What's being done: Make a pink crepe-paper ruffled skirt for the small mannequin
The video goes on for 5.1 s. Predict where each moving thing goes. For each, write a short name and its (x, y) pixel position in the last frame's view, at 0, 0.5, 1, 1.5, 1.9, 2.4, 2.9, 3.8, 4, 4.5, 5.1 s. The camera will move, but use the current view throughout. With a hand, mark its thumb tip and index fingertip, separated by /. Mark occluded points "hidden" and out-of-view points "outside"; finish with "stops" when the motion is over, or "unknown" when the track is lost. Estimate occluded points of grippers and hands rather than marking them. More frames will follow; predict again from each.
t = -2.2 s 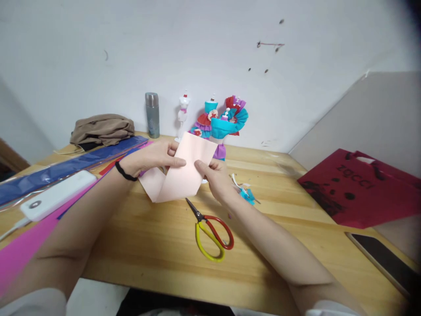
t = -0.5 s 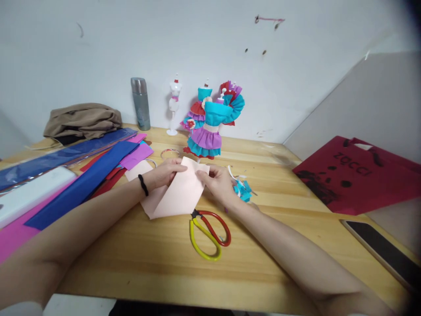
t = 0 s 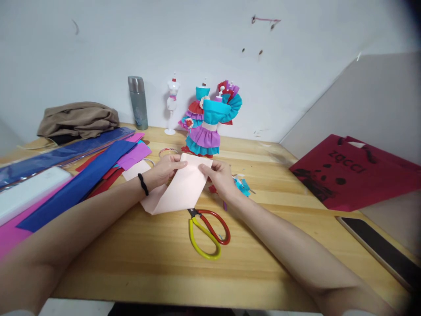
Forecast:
pale pink crepe paper sheet: (182, 187) (151, 234) (147, 242) stops
scissors with red and yellow handles: (202, 226) (202, 226) (199, 225) (201, 224) (208, 204) (225, 194) (265, 162) (257, 160) (256, 161) (249, 163) (223, 211)
small mannequin in teal top and purple, teal and red tiered skirt: (206, 133) (206, 133) (206, 136) (202, 127) (196, 110) (202, 108) (214, 116) (221, 125) (221, 126) (219, 124) (195, 129)
left hand: (191, 166)/(194, 165) (177, 150)/(181, 165) (197, 164)/(195, 168) (201, 158)/(194, 165) (201, 146)/(196, 153) (203, 149)/(199, 156) (207, 155)/(200, 161) (207, 163)/(195, 167) (207, 163)/(195, 169) (208, 162)/(194, 168) (197, 158)/(191, 166)
right hand: (199, 166)/(201, 172) (177, 206)/(182, 213) (199, 223)/(207, 218) (207, 221)/(200, 216) (214, 204)/(205, 201) (232, 196)/(211, 188) (275, 179)/(240, 168) (246, 173)/(235, 162) (246, 170)/(236, 162) (240, 172)/(232, 168) (222, 216)/(223, 209)

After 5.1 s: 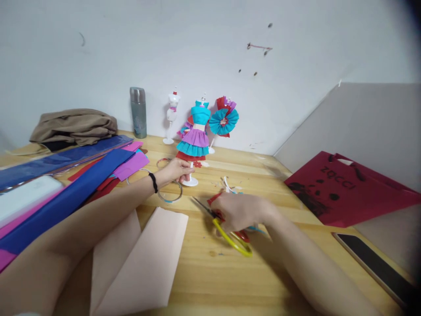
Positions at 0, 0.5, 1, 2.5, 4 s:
pale pink crepe paper sheet: (141, 264) (141, 264) (141, 264) (141, 264) (183, 208)
scissors with red and yellow handles: (222, 227) (213, 235) (213, 234) (213, 234) (213, 241)
small mannequin in teal top and purple, teal and red tiered skirt: (195, 140) (200, 144) (204, 149) stops
left hand: (196, 170)/(190, 178) (197, 174)/(191, 180) (198, 177)/(194, 178) (178, 198)/(161, 194) (196, 194)/(198, 191)
right hand: (222, 233)/(223, 225) (209, 221)/(216, 220) (217, 194)/(217, 200) unknown

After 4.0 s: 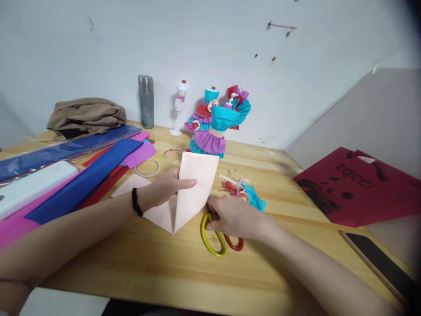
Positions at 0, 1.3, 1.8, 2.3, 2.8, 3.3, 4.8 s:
pale pink crepe paper sheet: (189, 195) (202, 187) (238, 182) (209, 103) (174, 127) (173, 153) hidden
scissors with red and yellow handles: (216, 228) (251, 200) (279, 197) (327, 149) (219, 182) (221, 182) (203, 218)
left hand: (201, 183)/(203, 181) (207, 193)/(206, 200) (207, 225)/(205, 217) (204, 154)/(208, 152) (184, 136)/(187, 130) (173, 131)/(176, 129) unknown
right hand: (211, 220)/(216, 216) (247, 198)/(232, 200) (250, 186)/(252, 171) (298, 141)/(310, 136) (203, 192)/(210, 177) (203, 189)/(208, 176) (209, 219)/(191, 213)

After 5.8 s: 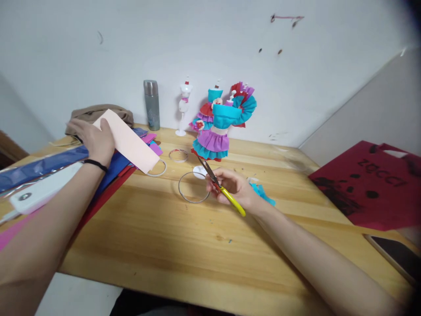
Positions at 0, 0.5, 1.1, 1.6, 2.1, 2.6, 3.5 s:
pale pink crepe paper sheet: (126, 142) (114, 151) stops
scissors with red and yellow handles: (220, 186) (222, 185) (215, 195) (203, 217) (201, 218) stops
thin tape ring: (194, 187) (195, 192) (181, 176) (176, 173) (181, 173) (183, 182) (173, 162)
thin tape ring: (155, 168) (155, 168) (155, 168) (155, 168) (155, 168) (155, 168) (165, 165)
left hand: (115, 118)/(86, 107) (189, 172)/(188, 183) (182, 180)/(182, 180) (178, 184)/(181, 184) (179, 187)/(174, 186) (183, 197)/(173, 189) (167, 166)/(169, 171)
right hand: (213, 201)/(209, 181) (217, 197)/(208, 180) (205, 205)/(203, 190) (206, 221)/(192, 216) (205, 222)/(190, 217) stops

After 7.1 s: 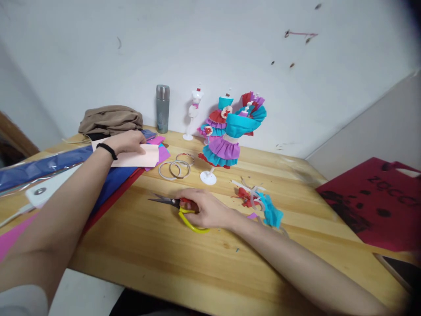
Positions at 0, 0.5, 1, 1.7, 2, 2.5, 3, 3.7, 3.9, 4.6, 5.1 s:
pale pink crepe paper sheet: (130, 155) (142, 141) (188, 82) (202, 190) (202, 194) (199, 196) (200, 203) (208, 197) (200, 192) (196, 180) (184, 190)
scissors with red and yellow handles: (183, 207) (192, 218) (199, 221) stops
right hand: (186, 214)/(173, 202) (200, 222)/(185, 213) (204, 193)/(193, 160) (225, 159)/(227, 182) (222, 161)/(226, 185) (220, 163)/(221, 185) (219, 165)/(218, 181) (224, 162)/(219, 162) (217, 168)/(216, 170) (217, 162)/(214, 161) (215, 172)/(210, 169)

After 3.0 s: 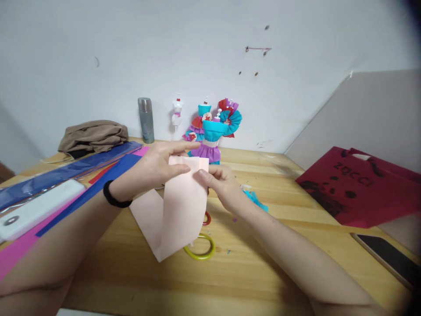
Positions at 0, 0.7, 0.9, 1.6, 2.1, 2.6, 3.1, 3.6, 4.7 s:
pale pink crepe paper sheet: (180, 210) (186, 203) (179, 199) (176, 189) (165, 199) (166, 198) (168, 203) (165, 201) (171, 193)
left hand: (188, 166)/(200, 147) (198, 181)/(193, 184) (190, 177)/(187, 181) (185, 164)/(189, 165) (173, 170)/(177, 170) (170, 173)/(179, 172) (176, 182)/(173, 183) (176, 173)/(169, 178) (181, 159)/(186, 171)
right hand: (196, 171)/(199, 186) (202, 167)/(199, 167) (196, 174)/(197, 176) (197, 168)/(195, 167) (197, 178)/(192, 175) (187, 177)/(192, 183) (182, 182)/(187, 188) (184, 181)/(187, 187) (195, 175)/(192, 174)

